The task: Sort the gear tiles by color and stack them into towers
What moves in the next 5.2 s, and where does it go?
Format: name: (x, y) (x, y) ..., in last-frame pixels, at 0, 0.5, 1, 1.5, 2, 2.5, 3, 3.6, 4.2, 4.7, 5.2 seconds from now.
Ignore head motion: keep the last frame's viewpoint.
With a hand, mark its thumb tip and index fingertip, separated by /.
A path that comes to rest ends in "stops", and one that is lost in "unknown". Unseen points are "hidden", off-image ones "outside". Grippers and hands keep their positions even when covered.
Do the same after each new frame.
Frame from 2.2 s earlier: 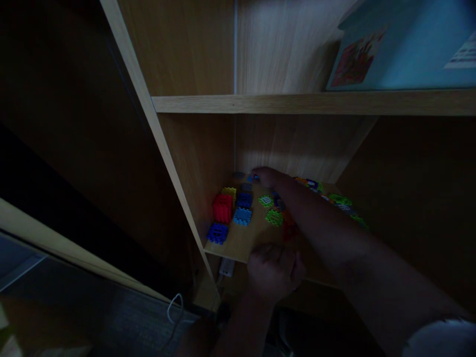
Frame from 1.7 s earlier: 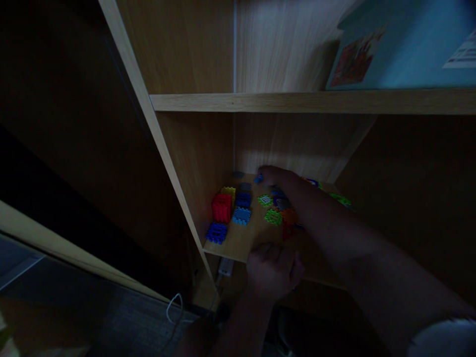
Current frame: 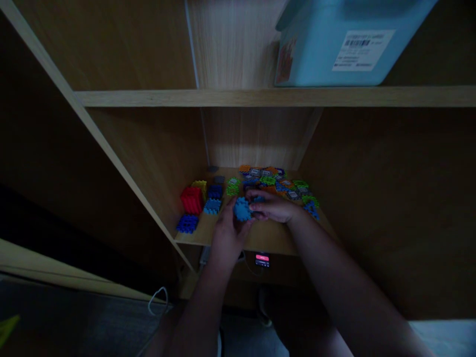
light blue gear tile: (242, 209) (238, 214) (236, 216) (234, 213) (235, 215) (236, 217) (240, 221) (234, 218) (217, 209) (215, 212) (211, 212)
light blue gear tile: (257, 199) (255, 205) (253, 207) (254, 204) (254, 207) (254, 204) (253, 193) (241, 201) (230, 199) stops
left hand: (250, 220)/(237, 198) (246, 223)/(241, 209) (250, 224)/(242, 207) (248, 223)/(241, 203) (248, 224)/(243, 207) (252, 226)/(245, 208) (261, 233)/(251, 216) (257, 226)/(248, 216) (241, 211)/(234, 208) stops
right hand: (249, 209)/(249, 204) (245, 219)/(247, 214) (245, 221)/(243, 216) (247, 218)/(241, 211) (247, 223)/(242, 215) (246, 214)/(246, 210) (245, 197)/(246, 198) (243, 202)/(245, 195) (241, 213)/(238, 193) (239, 214)/(239, 198) (241, 211)/(241, 197)

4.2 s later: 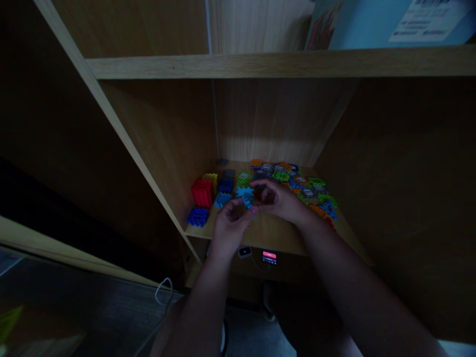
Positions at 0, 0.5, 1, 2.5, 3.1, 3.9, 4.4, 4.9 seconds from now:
light blue gear tile: (248, 203) (250, 205) (249, 205) (269, 246) (269, 245) (268, 244) (241, 208) (239, 203)
light blue gear tile: (245, 193) (247, 195) (248, 195) (223, 198) (222, 199) (221, 199) (219, 196) hidden
left hand: (256, 207)/(247, 203) (258, 208)/(249, 204) (257, 208)/(249, 205) (267, 277)/(273, 242) (269, 277)/(274, 243) (267, 273)/(272, 241) (248, 217)/(240, 196) (245, 213)/(235, 192)
right hand: (254, 209)/(251, 187) (252, 209)/(251, 192) (254, 206)/(253, 192) (225, 207)/(230, 193) (225, 208)/(229, 193) (225, 209)/(229, 194) (251, 181)/(245, 188) (249, 195)/(238, 192)

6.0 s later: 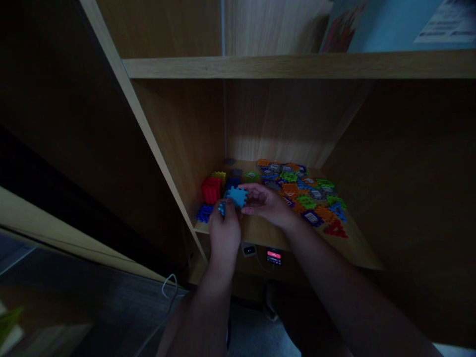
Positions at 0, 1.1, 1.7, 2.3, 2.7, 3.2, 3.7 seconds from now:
light blue gear tile: (222, 208) (226, 203) (258, 238) (259, 237) (260, 238) (254, 220) (240, 205)
light blue gear tile: (237, 196) (242, 187) (233, 194) (232, 195) (232, 195) (232, 195) hidden
left hand: (229, 200)/(235, 207) (233, 198)/(239, 209) (266, 222)/(272, 240) (266, 223)/(272, 239) (268, 225)/(272, 238) (279, 235)/(264, 215) (245, 205)/(238, 188)
right hand: (242, 213)/(238, 190) (242, 197)/(246, 185) (233, 203)/(238, 190) (233, 205)/(237, 192) (234, 206)/(238, 192) (246, 189)/(246, 189) (244, 196)/(244, 196)

